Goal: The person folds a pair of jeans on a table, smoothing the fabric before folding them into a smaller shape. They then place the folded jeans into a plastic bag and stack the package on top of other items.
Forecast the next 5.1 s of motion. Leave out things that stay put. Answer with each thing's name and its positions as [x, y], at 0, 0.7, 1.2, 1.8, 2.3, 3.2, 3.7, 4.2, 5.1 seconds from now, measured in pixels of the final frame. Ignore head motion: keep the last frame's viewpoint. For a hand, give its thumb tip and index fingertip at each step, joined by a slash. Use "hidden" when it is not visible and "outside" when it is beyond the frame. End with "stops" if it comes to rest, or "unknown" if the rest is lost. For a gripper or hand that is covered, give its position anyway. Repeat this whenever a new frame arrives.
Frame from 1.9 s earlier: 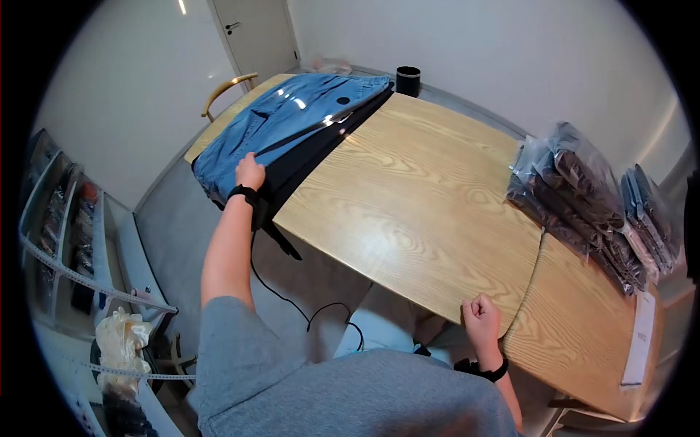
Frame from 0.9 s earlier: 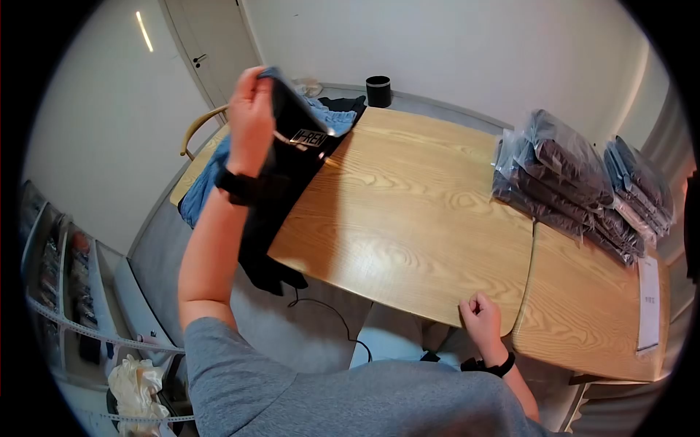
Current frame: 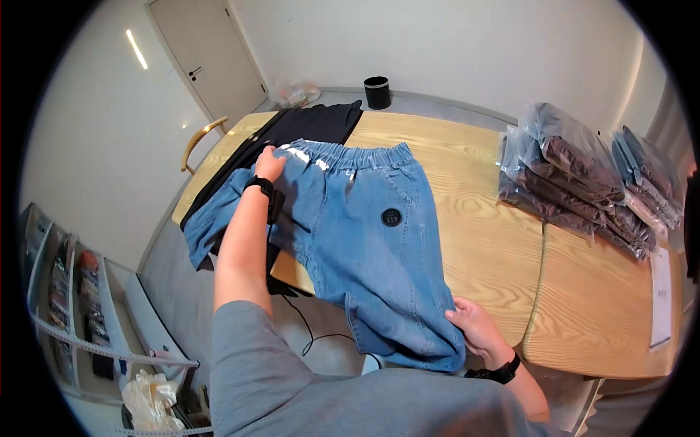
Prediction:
blue jeans: [355, 229] [348, 249] [215, 336] [194, 377] [219, 347] [218, 366] [212, 346] [207, 317] [207, 339]
left hand: [283, 155]/[273, 144] [272, 143]/[263, 135] [74, 283]/[64, 235] [111, 363]/[104, 333] [155, 351]/[141, 333] [163, 374]/[161, 363] [146, 333]/[155, 330] [219, 314]/[199, 297] [194, 329]/[205, 305]
right hand: [446, 308]/[436, 297] [434, 314]/[428, 298] [341, 326]/[334, 319] [278, 338]/[265, 314] [286, 239]/[282, 233] [278, 249]/[275, 249] [245, 236]/[239, 239] [219, 308]/[217, 310] [220, 336]/[220, 314]

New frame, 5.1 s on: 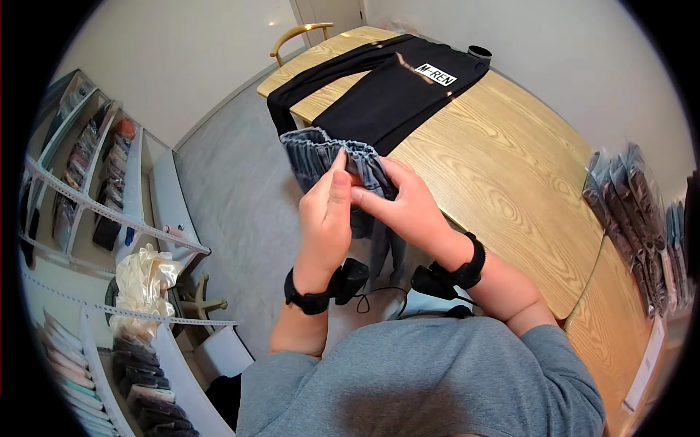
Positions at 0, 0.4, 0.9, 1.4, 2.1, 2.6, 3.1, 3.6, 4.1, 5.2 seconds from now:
blue jeans: [352, 186] [363, 209] [363, 218] [253, 222] [296, 297] [627, 217] [521, 246] [574, 270] [591, 289] [576, 261]
left hand: [340, 168]/[346, 152] [348, 213]/[326, 145] [354, 198]/[348, 179] [120, 187]/[93, 170] [259, 78]/[161, 9] outside [447, 112]/[438, 98] [490, 216]/[500, 194] [504, 243]/[518, 218] [518, 309]/[551, 295]
right hand: [358, 192]/[361, 168] [386, 185]/[371, 161] [393, 204]/[386, 172] [384, 242]/[387, 218] [436, 250]/[426, 244] unknown

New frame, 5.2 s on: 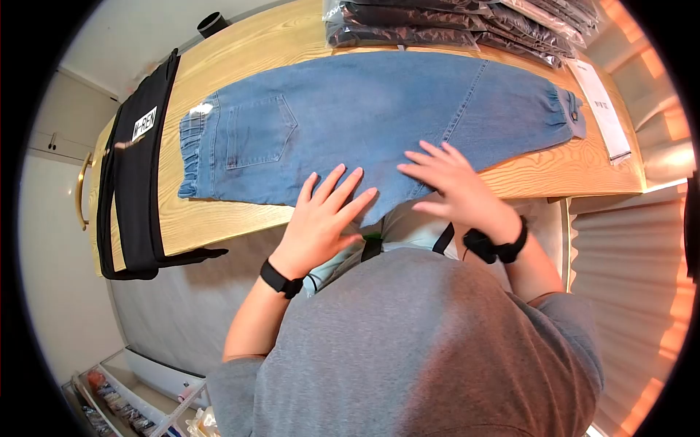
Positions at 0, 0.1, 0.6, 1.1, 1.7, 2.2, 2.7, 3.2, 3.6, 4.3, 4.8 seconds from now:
blue jeans: [372, 120] [372, 120] [380, 126] [362, 136] [361, 127] [361, 124] [358, 125] [361, 123] [361, 123] [361, 123] [392, 108]
left hand: [357, 236]/[374, 191] [350, 220]/[369, 189] [334, 198]/[350, 178] [276, 213]/[278, 185] [228, 193]/[231, 182] [243, 160]/[231, 177] [292, 151]/[296, 130] unknown
right hand: [421, 202]/[406, 166] [407, 204]/[390, 170] [461, 168]/[442, 143] [485, 163]/[462, 145] [493, 143]/[486, 134] [469, 111]/[480, 118] [470, 113]/[482, 122] [466, 113]/[483, 122] [428, 128]/[418, 100] [576, 123]/[574, 123] [571, 105]/[569, 107]

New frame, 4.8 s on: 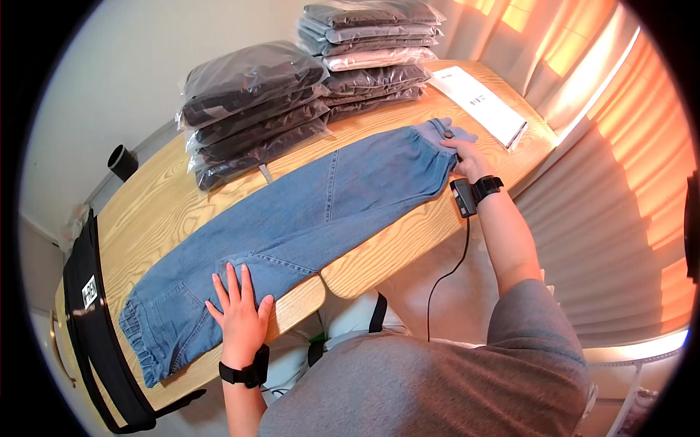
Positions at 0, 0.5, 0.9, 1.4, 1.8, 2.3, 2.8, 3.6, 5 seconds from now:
blue jeans: [276, 229] [278, 227] [278, 227] [273, 232] [268, 233] [268, 235] [263, 238] [223, 277] [261, 240]
right hand: [441, 134]/[440, 136] [442, 139]/[439, 138] [429, 153]/[427, 141] [380, 192]/[367, 161] [382, 183]/[385, 157] [424, 170]/[419, 176] [374, 183]/[369, 179] [290, 265]/[265, 245] [407, 175]/[403, 166]

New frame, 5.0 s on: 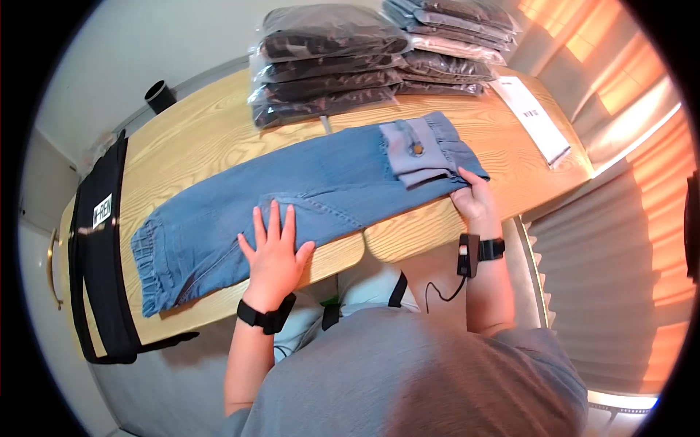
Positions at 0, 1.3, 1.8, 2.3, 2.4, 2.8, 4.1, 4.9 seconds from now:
blue jeans: [306, 188] [304, 191] [304, 192] [305, 190] [305, 190] [305, 190] [302, 193] [243, 224]
right hand: [462, 160]/[460, 152] [378, 159]/[383, 153] [361, 187]/[371, 157] [423, 174]/[418, 146] [407, 163]/[404, 132] [366, 172]/[362, 137] [413, 165]/[418, 157] [301, 221]/[273, 200]

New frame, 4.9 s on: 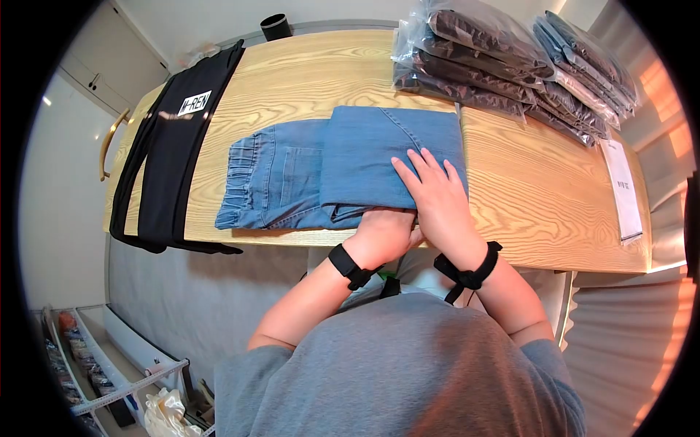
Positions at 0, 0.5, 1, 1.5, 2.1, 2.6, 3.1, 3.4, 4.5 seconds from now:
blue jeans: [355, 169] [404, 168] [433, 165] [433, 165] [437, 166] [449, 172] [449, 174] [447, 173] [441, 169]
right hand: [420, 190]/[403, 160] [496, 165]/[496, 152] [550, 225]/[538, 227] [554, 153]/[551, 150] [560, 153]/[559, 156] [560, 239]/[558, 202] [567, 235]/[561, 202] [567, 235]/[559, 204] [536, 208]/[541, 181]

